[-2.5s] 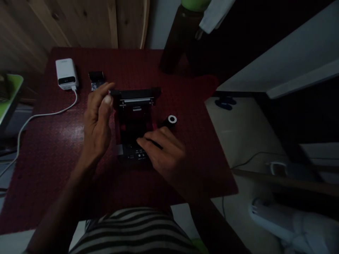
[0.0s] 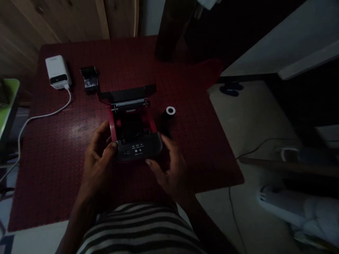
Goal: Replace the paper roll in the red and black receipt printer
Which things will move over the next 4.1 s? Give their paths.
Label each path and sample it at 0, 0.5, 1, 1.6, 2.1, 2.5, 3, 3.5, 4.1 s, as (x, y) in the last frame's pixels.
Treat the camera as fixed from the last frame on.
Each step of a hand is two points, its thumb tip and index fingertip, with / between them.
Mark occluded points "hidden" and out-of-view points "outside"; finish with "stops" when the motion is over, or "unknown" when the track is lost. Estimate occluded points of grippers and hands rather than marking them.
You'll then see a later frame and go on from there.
black paper roll with thick white core: (132, 128) (131, 125) (137, 125) (162, 147) (163, 141) (163, 141) hidden hidden hidden
black paper roll with wide white ring core: (169, 114) (169, 114) (169, 114) (169, 114) (169, 114) (171, 113) (138, 125) (131, 124) (130, 125)
left hand: (118, 138)/(112, 120) (113, 141)/(111, 123) (117, 142)/(111, 122) (116, 141)/(111, 124) (117, 141)/(111, 123) (116, 141)/(110, 124) (118, 141)/(112, 124) (117, 141)/(112, 124) (108, 133)/(105, 121)
right hand: (149, 158)/(160, 134) (128, 122)/(122, 125) (139, 124)/(127, 123) (162, 150)/(157, 139) (177, 148)/(171, 138) (165, 118)/(166, 108) (144, 127)/(129, 123) (127, 120)/(122, 128) (131, 135)/(126, 143)

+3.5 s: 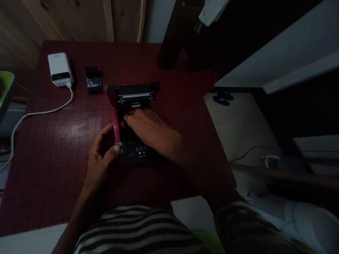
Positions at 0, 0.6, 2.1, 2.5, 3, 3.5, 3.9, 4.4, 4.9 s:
black paper roll with wide white ring core: (133, 126) (134, 127) hidden hidden hidden (138, 127) (133, 126) (133, 126) (192, 104)
left hand: (121, 142)/(116, 125) (112, 133)/(108, 121) (118, 134)/(115, 119) (120, 143)/(116, 122) stops
right hand: (130, 121)/(125, 129) (134, 137)/(130, 145) (152, 148)/(143, 137) (160, 154)/(165, 139) (159, 153)/(166, 136) (161, 139)/(153, 132) (131, 119)/(123, 123) (133, 122)/(127, 124) (178, 110)/(185, 102)

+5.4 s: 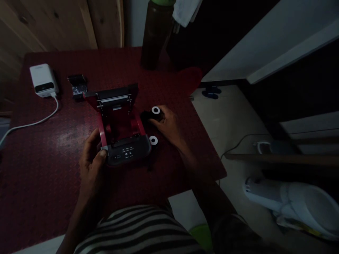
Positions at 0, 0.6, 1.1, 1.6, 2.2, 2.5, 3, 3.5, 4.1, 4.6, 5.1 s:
black paper roll with thick white core: (153, 143) (151, 142) (122, 132) (123, 129) (118, 130) stops
left hand: (106, 146)/(102, 129) (105, 147)/(101, 129) (105, 149)/(101, 131) (106, 149)/(102, 131) (102, 147)/(99, 132) (88, 114)/(83, 100) (95, 111)/(95, 108) (107, 136)/(102, 118) (108, 147)/(101, 128) stops
right hand: (148, 120)/(151, 112) (156, 145)/(149, 138) (128, 129)/(121, 131) (123, 124)/(120, 129) (119, 133)/(117, 140) (123, 133)/(123, 143) (127, 142)/(123, 149) (125, 149)/(121, 151) (150, 149)/(147, 139) (142, 158)/(146, 140) (139, 132)/(131, 130)

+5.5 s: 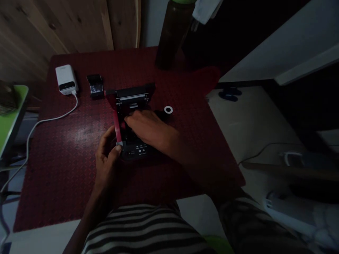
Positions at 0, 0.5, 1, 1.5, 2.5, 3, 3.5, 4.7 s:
black paper roll with thick white core: (133, 128) (147, 127) (170, 146) (165, 144) stops
black paper roll with wide white ring core: (167, 112) (167, 112) (167, 112) (167, 112) (135, 126) (135, 126) hidden hidden
left hand: (121, 143)/(117, 127) (122, 143)/(117, 128) (121, 143)/(116, 127) (120, 143)/(116, 128) (122, 143)/(117, 128) (121, 144)/(116, 128) (121, 144)/(117, 129) (124, 132)/(119, 119)
right hand: (133, 126)/(125, 130) (148, 129)/(138, 125) (170, 149)/(166, 139) (184, 143)/(175, 133) (142, 128)/(134, 127) (136, 119)/(131, 126) unknown

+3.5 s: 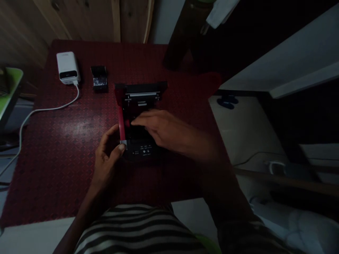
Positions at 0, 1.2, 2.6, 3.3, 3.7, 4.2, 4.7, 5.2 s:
black paper roll with wide white ring core: hidden hidden hidden (141, 126) (136, 126) (136, 123) (192, 104) (174, 115)
left hand: (124, 142)/(119, 126) (128, 130)/(123, 116) (125, 142)/(124, 126) (125, 143)/(122, 125) stops

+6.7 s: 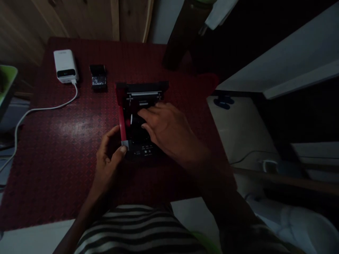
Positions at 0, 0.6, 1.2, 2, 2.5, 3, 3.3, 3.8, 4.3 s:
left hand: (125, 144)/(121, 127) (125, 144)/(121, 127) (125, 144)/(120, 127) (121, 107)/(115, 94) (125, 124)/(119, 108) (127, 130)/(122, 113) (126, 139)/(121, 119) stops
right hand: (148, 122)/(137, 122) (142, 121)/(133, 121) (143, 133)/(140, 144) (152, 129)/(149, 140) (155, 138)/(151, 145) (145, 145)/(145, 143) (163, 147)/(167, 132) (158, 154)/(168, 132) (160, 154)/(167, 134)

